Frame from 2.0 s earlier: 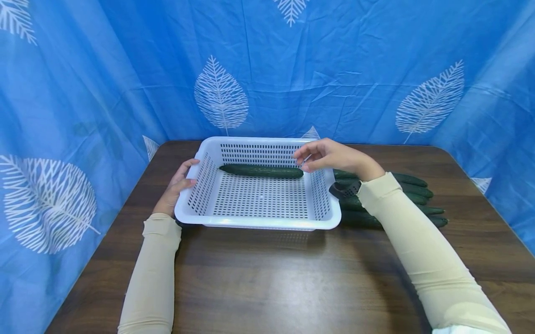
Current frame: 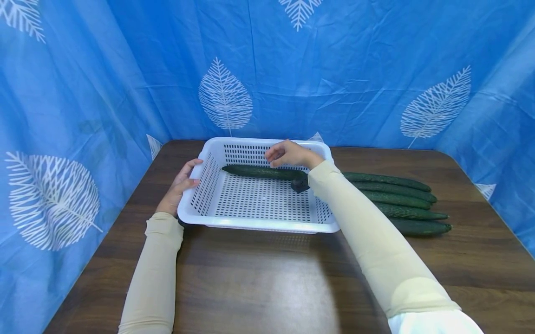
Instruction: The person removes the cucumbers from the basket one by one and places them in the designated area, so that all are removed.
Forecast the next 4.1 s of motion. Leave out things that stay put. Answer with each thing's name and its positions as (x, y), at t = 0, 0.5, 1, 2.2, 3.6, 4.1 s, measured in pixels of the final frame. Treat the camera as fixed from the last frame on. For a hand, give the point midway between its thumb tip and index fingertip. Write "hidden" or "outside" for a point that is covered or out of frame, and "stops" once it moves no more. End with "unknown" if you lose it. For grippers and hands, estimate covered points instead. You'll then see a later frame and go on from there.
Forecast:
right hand: (271, 162) (272, 169) (271, 173) (271, 174) (282, 166) (291, 168)

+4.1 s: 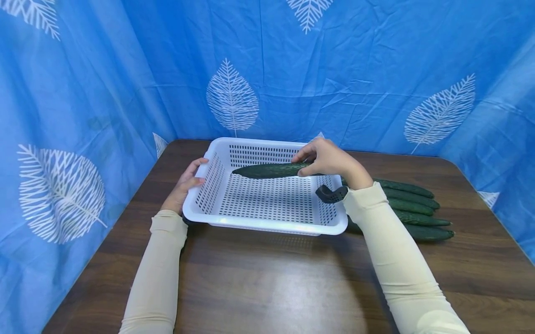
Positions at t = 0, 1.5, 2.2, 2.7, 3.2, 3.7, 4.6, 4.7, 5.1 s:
dark green cucumber: (278, 170) (313, 174) (336, 183) (350, 192) (366, 198) (385, 207) (400, 227) (400, 229) (398, 234)
right hand: (298, 169) (337, 175) (357, 184) (372, 194) (388, 202) (405, 212) (426, 233) (427, 235) (422, 242)

